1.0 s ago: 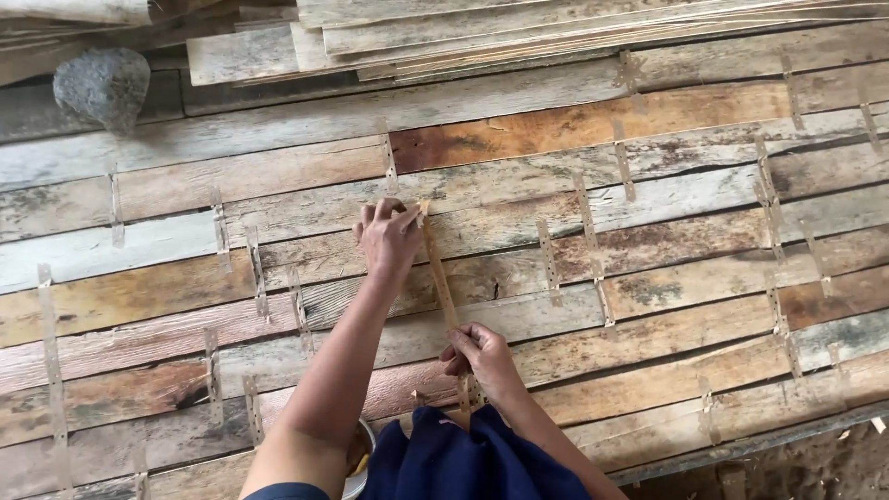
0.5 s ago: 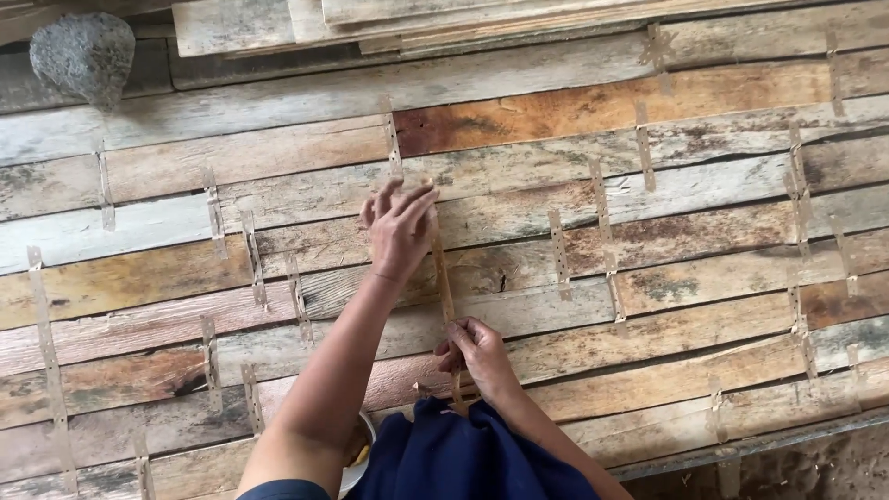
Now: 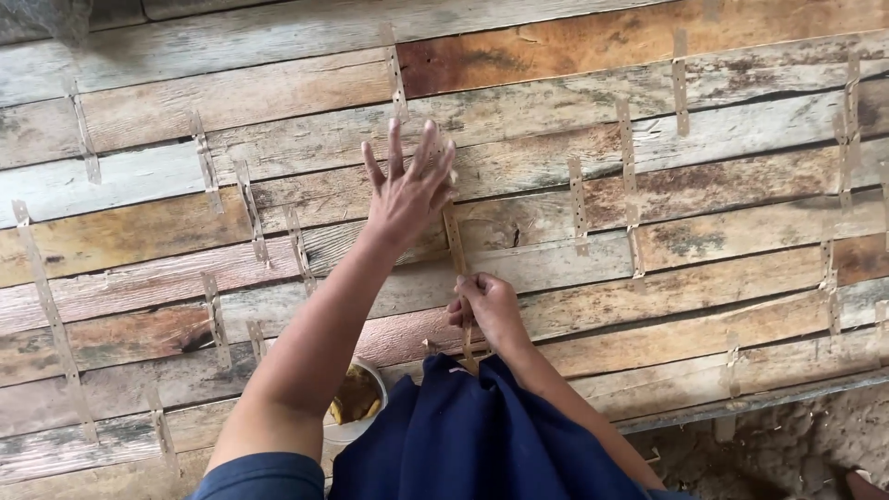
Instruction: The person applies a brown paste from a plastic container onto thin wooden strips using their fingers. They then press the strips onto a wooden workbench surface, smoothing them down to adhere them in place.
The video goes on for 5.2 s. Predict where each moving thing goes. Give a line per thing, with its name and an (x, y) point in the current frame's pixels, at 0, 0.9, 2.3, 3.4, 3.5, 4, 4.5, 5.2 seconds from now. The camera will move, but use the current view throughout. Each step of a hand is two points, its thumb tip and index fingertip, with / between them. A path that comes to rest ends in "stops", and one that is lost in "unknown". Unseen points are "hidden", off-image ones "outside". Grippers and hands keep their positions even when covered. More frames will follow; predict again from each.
clear plastic container with brown paste: (350, 399) (350, 399) (350, 399) (350, 399) (350, 399) (350, 399) (350, 399) (410, 394)
thin brown strip: (457, 257) (463, 313) (460, 94) (504, 415) (507, 424) (446, 497) outside (658, 457)
left hand: (450, 192)/(455, 147) (461, 252)/(468, 216) (464, 281)/(456, 208) (493, 432)/(497, 433) (493, 462)/(494, 467) outside (319, 454)/(266, 420) (385, 438)/(348, 401)
right hand: (458, 278)/(456, 290) (460, 278)/(454, 289) (430, 124)/(465, 98) (506, 406)/(493, 384) (509, 420)/(496, 378) outside outside/(451, 498) (654, 469)/(648, 464)

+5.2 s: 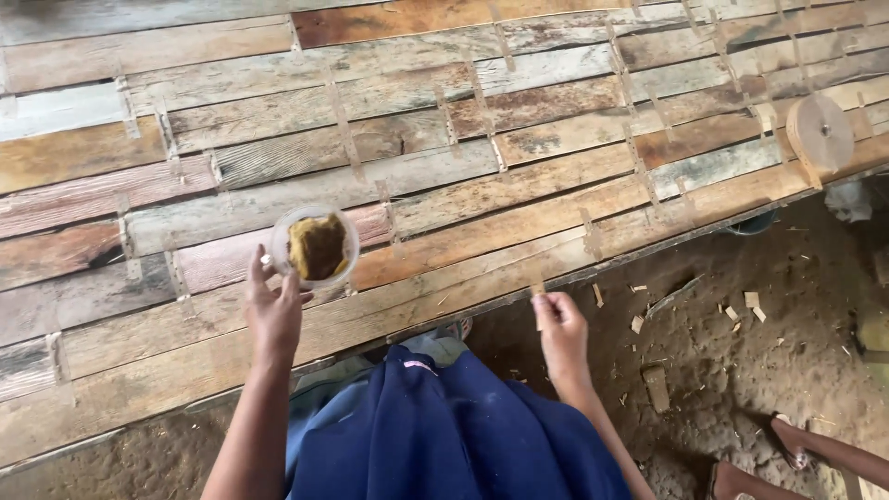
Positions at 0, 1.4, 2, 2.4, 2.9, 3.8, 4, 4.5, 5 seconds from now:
clear plastic container with brown paste: (315, 246) (366, 202) stops
thin brown strip: (539, 290) (527, 217) (534, 238) (537, 235) (550, 226) (541, 253) (517, 267) (453, 238) (406, 241)
left hand: (292, 269)/(256, 246) (505, 250)/(494, 213) (520, 234)/(532, 202) (522, 235)/(533, 208) (522, 238)/(528, 213) (545, 252)/(520, 208) (521, 264)/(490, 222) (448, 251)/(415, 211) (334, 252)/(299, 212)
right hand: (537, 299)/(535, 303) (532, 225)/(531, 233) (527, 224)/(528, 231) (530, 225)/(528, 233) (553, 223)/(551, 233) (555, 240)/(542, 231) (526, 254)/(519, 234) (460, 250)/(457, 251) (420, 256)/(422, 265)

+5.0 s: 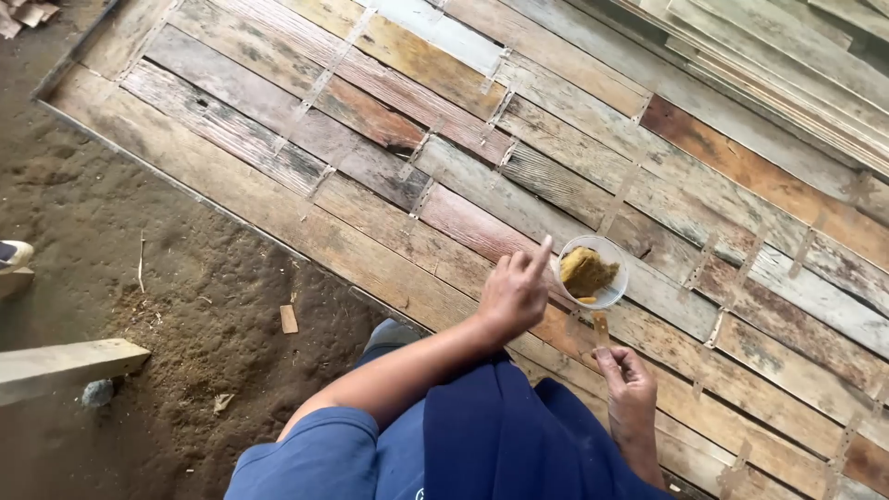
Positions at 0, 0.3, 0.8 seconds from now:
clear plastic container with brown paste: (590, 272) (592, 272) (515, 264)
thin brown strip: (601, 331) (583, 331) (596, 358)
left hand: (546, 289)/(551, 240) (568, 264)/(556, 229) (482, 265)/(486, 229)
right hand: (602, 352)/(596, 359) (581, 352)/(575, 353) (591, 374)/(583, 375)

